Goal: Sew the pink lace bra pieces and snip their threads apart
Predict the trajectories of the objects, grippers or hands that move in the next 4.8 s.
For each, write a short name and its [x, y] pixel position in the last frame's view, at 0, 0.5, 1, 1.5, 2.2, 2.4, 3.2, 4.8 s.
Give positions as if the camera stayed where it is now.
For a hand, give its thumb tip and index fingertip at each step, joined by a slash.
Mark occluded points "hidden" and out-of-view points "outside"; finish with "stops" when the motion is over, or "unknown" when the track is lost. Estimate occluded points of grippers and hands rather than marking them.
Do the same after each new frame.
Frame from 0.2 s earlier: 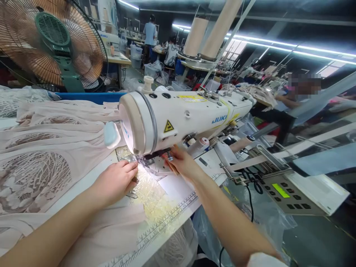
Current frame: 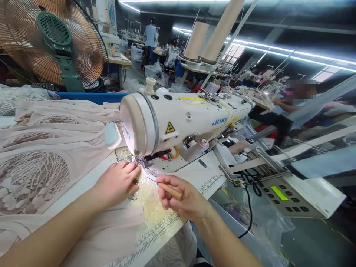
wooden-handled awl: [167, 189] [156, 185] [152, 183] [153, 185] [153, 186] [153, 186] [162, 192] [228, 227]
pink lace bra piece: [89, 241] [89, 241] [89, 241] [89, 241] [89, 241] [89, 241] [89, 241] outside
left hand: [137, 184]/[139, 174] [134, 187]/[139, 173] [134, 186]/[140, 172] [134, 186]/[140, 172] [134, 186]/[140, 172] [134, 186]/[140, 172] [135, 187]/[140, 172] outside
right hand: [163, 194]/[156, 184] [152, 184]/[144, 177] [147, 182]/[141, 173] [148, 183]/[142, 175] [149, 184]/[142, 175] [149, 184]/[142, 175] [154, 188]/[146, 182] [215, 223]/[213, 228]

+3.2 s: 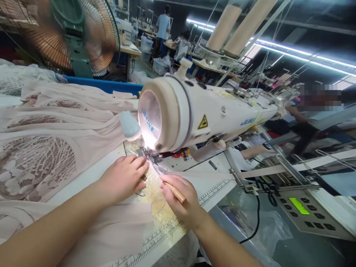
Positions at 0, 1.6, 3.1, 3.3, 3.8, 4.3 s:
wooden-handled awl: [174, 191] [244, 234] [185, 166] stops
pink lace bra piece: [28, 219] outside outside outside outside [88, 237]
left hand: [142, 182]/[148, 167] outside unknown
right hand: [167, 186]/[159, 179] [237, 233]/[233, 238] [170, 199]/[164, 200] [172, 208]/[163, 208] [160, 251]/[150, 232] [177, 227]/[170, 212]

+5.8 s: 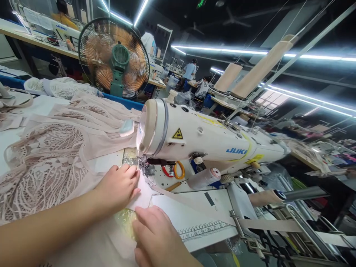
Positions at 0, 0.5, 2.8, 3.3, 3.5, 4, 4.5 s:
pink lace bra piece: [53, 178] [58, 175] [91, 166] [77, 165] [71, 165] [54, 164] [52, 167]
right hand: [138, 249]/[131, 229] [139, 247]/[132, 226] [111, 262]/[120, 251] unknown

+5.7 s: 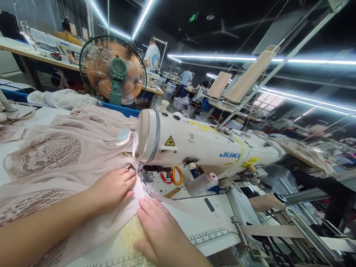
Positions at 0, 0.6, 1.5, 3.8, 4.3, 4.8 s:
pink lace bra piece: [53, 182] [62, 176] [75, 169] [56, 159] stops
pink lace bra piece: hidden hidden hidden hidden [41, 241] [37, 201]
left hand: [132, 190]/[136, 181] [133, 190]/[134, 184] [131, 206]/[137, 201] unknown
right hand: [133, 247]/[136, 211] [133, 245]/[136, 208] [126, 232]/[133, 197] unknown

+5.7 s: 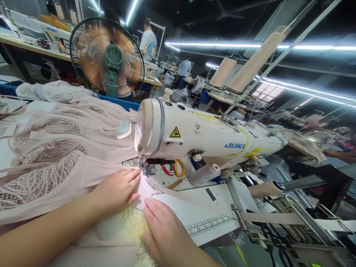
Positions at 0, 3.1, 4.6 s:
pink lace bra piece: [53, 189] [46, 192] [55, 200]
left hand: [137, 193]/[141, 177] [129, 167]/[128, 171] [132, 181]/[137, 174]
right hand: [141, 235]/[142, 208] [136, 202]/[137, 200] [136, 228]/[137, 200]

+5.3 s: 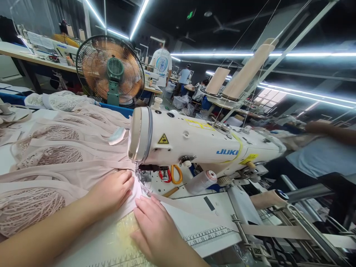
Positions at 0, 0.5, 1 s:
pink lace bra piece: [50, 204] [51, 203] [57, 197]
left hand: [130, 187]/[134, 185] [130, 184]/[133, 182] [132, 208]/[137, 208]
right hand: [131, 235]/[132, 210] [130, 234]/[132, 206] [131, 229]/[133, 203]

